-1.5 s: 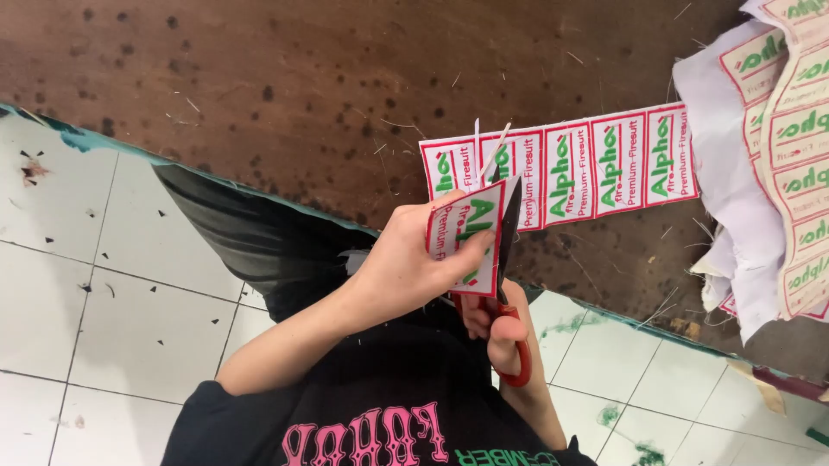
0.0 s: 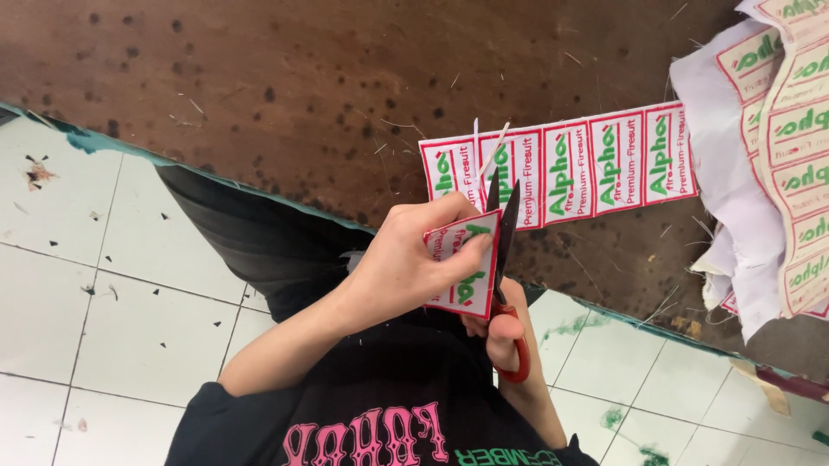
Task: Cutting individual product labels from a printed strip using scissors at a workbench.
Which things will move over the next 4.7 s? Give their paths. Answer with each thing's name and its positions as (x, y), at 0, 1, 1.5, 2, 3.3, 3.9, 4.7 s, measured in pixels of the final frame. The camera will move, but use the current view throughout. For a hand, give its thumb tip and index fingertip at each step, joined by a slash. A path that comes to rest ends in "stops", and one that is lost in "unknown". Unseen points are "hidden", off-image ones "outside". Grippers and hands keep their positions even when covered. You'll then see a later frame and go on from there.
red-handled scissors: (497, 291) (501, 293) (524, 292) (542, 295) (506, 306) stops
single Alpha label: (462, 264) (464, 276) (457, 168) hidden hidden hidden hidden
left hand: (481, 239)/(466, 242) (491, 239)/(486, 237) (472, 126)/(471, 124) unknown
right hand: (516, 334)/(480, 330) (528, 348)/(460, 324) (558, 342)/(491, 323) (570, 344)/(502, 326) (534, 345)/(492, 347) (545, 342)/(479, 339) (534, 342)/(482, 339)

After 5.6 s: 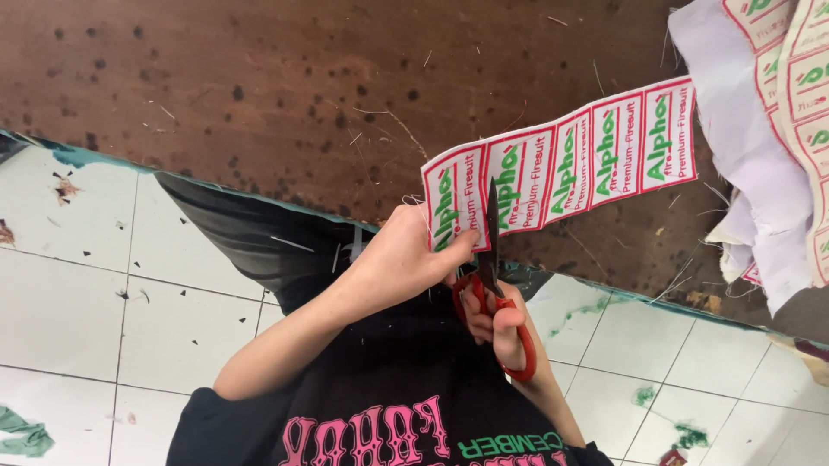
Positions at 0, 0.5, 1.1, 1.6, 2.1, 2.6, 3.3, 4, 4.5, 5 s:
single Alpha label: hidden hidden hidden hidden hidden hidden (445, 254) (443, 260) (436, 250) (411, 312)
strip of Alpha labels: (561, 166) (559, 170) (553, 179) (546, 178) (543, 190) (545, 193) (560, 173) stops
left hand: (475, 232)/(467, 253) (474, 208)/(479, 214) (474, 219)/(478, 229) (466, 203)/(468, 198) (471, 212)/(462, 220) (470, 221)/(467, 217) (464, 215)/(460, 218) (462, 224)/(456, 225) (442, 220)/(450, 210) (463, 289)/(479, 246)
right hand: (522, 324)/(468, 316) (516, 328)/(466, 315) (514, 326)/(462, 307) (497, 326)/(464, 312) (503, 328)/(467, 312) (505, 323)/(475, 317) (494, 320)/(474, 322) (504, 330)/(471, 320) (521, 323)/(482, 326) (467, 291)/(466, 310)

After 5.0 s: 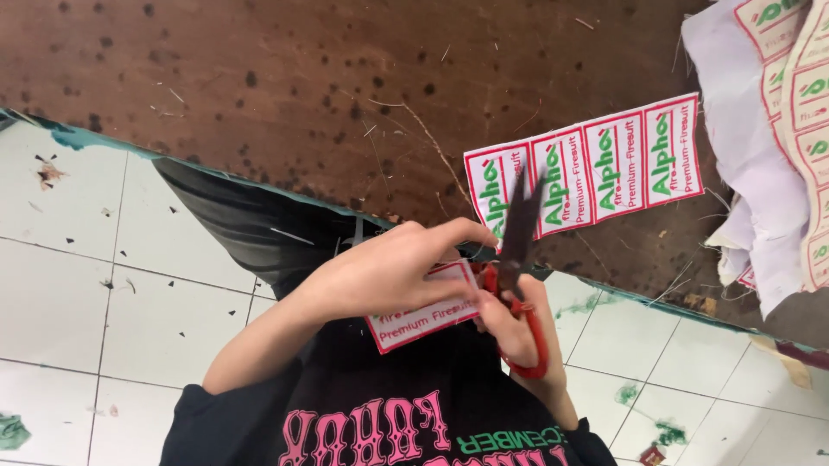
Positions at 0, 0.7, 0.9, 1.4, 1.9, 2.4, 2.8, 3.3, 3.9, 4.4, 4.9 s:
red-handled scissors: (509, 274) (539, 271) (495, 290) (492, 283) (490, 279) (488, 277) (486, 274) (487, 272) (488, 273) (496, 277) (494, 292)
single Alpha label: (422, 308) (434, 226) (414, 209) (425, 229) (427, 232) (427, 230) (422, 228) (425, 229) (428, 241) (440, 248) (412, 211)
left hand: (476, 286)/(491, 243) (492, 239)/(508, 239) (477, 211)/(497, 197) (476, 212)/(442, 230) (476, 212)/(455, 227) (481, 225)/(478, 221) (477, 239)/(486, 207) (470, 250)/(488, 226) (489, 252)/(477, 272) (494, 265)/(491, 283) (447, 218)/(429, 251)
right hand: (477, 288)/(474, 307) (542, 307)/(484, 296) (526, 340)/(460, 317) (517, 333)/(465, 313) (513, 329)/(479, 317) (513, 326)/(471, 312) (508, 331)/(462, 305) (511, 323)/(462, 301) (514, 328)/(461, 301) (527, 321)/(471, 309) (523, 338)/(471, 324)

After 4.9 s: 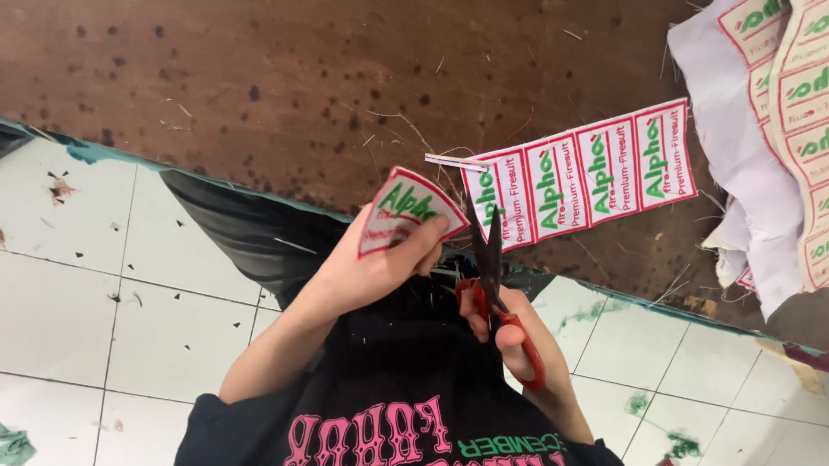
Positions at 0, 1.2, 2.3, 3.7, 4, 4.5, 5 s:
single Alpha label: (409, 214) (433, 188) (446, 203) (449, 235) (451, 245) (458, 260) (428, 211)
left hand: (443, 220)/(426, 252) (456, 228)/(446, 230) (467, 219)/(453, 240) (465, 228)/(475, 224) (466, 236)/(474, 234) (470, 251)/(477, 250) (443, 204)/(456, 190)
right hand: (517, 334)/(470, 325) (503, 333)/(480, 323) (496, 330)/(468, 311) (496, 330)/(473, 319) (502, 330)/(477, 320) (510, 329)/(477, 327) (509, 322)/(455, 316)

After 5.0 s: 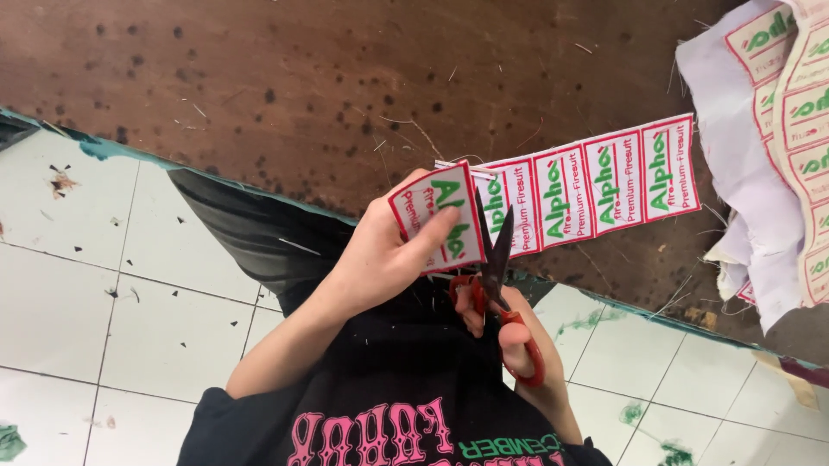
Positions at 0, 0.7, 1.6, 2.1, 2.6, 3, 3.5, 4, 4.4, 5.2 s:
red-handled scissors: (494, 287) (494, 290) (528, 270) (545, 278) (551, 298) (543, 331) (546, 322) (531, 301) (524, 301) (521, 295)
single Alpha label: (440, 217) (453, 236) (459, 263) (465, 109) hidden hidden hidden hidden hidden hidden
strip of Alpha labels: (584, 186) (584, 186) (584, 186) (584, 186) (584, 186) (584, 186) (587, 184) (581, 171) (570, 177) (565, 171)
left hand: (456, 211)/(469, 198) (469, 225)/(465, 222) (474, 257)/(479, 246) (470, 119)/(462, 91) unknown
right hand: (521, 330)/(462, 322) (502, 341)/(465, 317) (488, 276)/(482, 320) (501, 289)/(489, 308) (520, 311)/(498, 324) (582, 369)/(511, 367) (576, 346)/(522, 362) (546, 343)/(505, 338) (551, 342)/(487, 329) (549, 336)/(486, 328)

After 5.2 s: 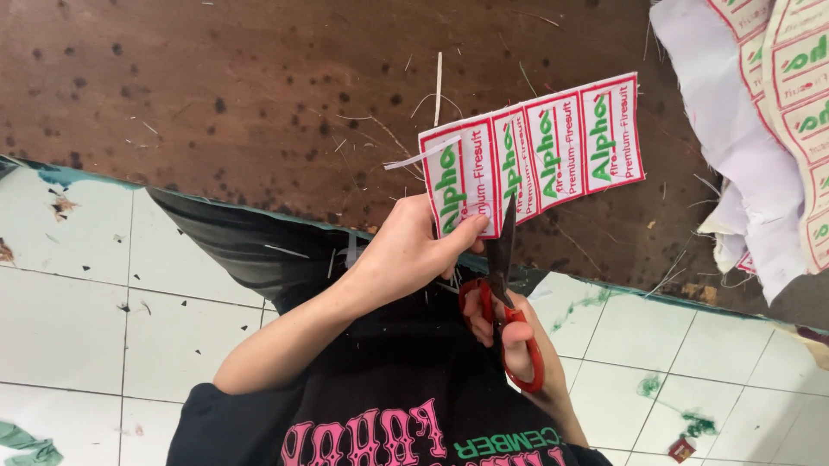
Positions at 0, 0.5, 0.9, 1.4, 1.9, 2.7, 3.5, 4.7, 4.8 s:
strip of Alpha labels: (534, 154) (531, 150) (532, 152) (527, 147) (526, 149) (524, 167) (532, 186) stops
left hand: (481, 219)/(487, 224) (481, 216)/(489, 222) (475, 209)/(483, 220) (482, 208)/(481, 227) (482, 212)/(478, 233) (478, 198)/(491, 197) (479, 208)/(466, 233) (485, 199)/(491, 206) (486, 198)/(491, 210)
right hand: (524, 330)/(470, 323) (515, 326)/(486, 324) (507, 322)/(487, 320) (520, 332)/(472, 323) (512, 326)/(483, 321) (506, 325)/(479, 315) (506, 321)/(467, 308) (516, 330)/(475, 310) (528, 336)/(473, 313)

